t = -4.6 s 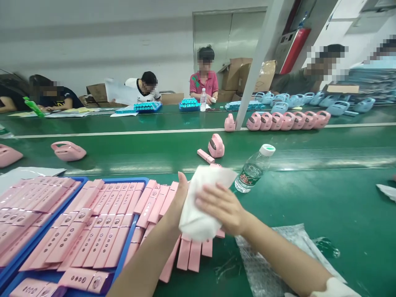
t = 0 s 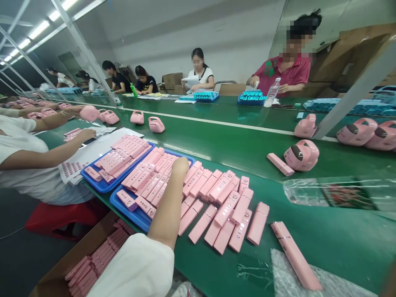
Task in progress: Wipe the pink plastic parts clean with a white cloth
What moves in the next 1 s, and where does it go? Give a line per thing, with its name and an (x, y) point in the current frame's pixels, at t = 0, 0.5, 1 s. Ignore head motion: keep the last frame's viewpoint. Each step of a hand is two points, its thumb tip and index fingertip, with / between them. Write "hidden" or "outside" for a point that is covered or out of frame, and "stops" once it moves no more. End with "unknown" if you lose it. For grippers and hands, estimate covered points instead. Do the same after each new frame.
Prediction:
long pink plastic part: hidden (182, 163) (203, 144)
left hand: (189, 167)/(186, 165) (185, 163)/(183, 164) (200, 136)/(203, 139)

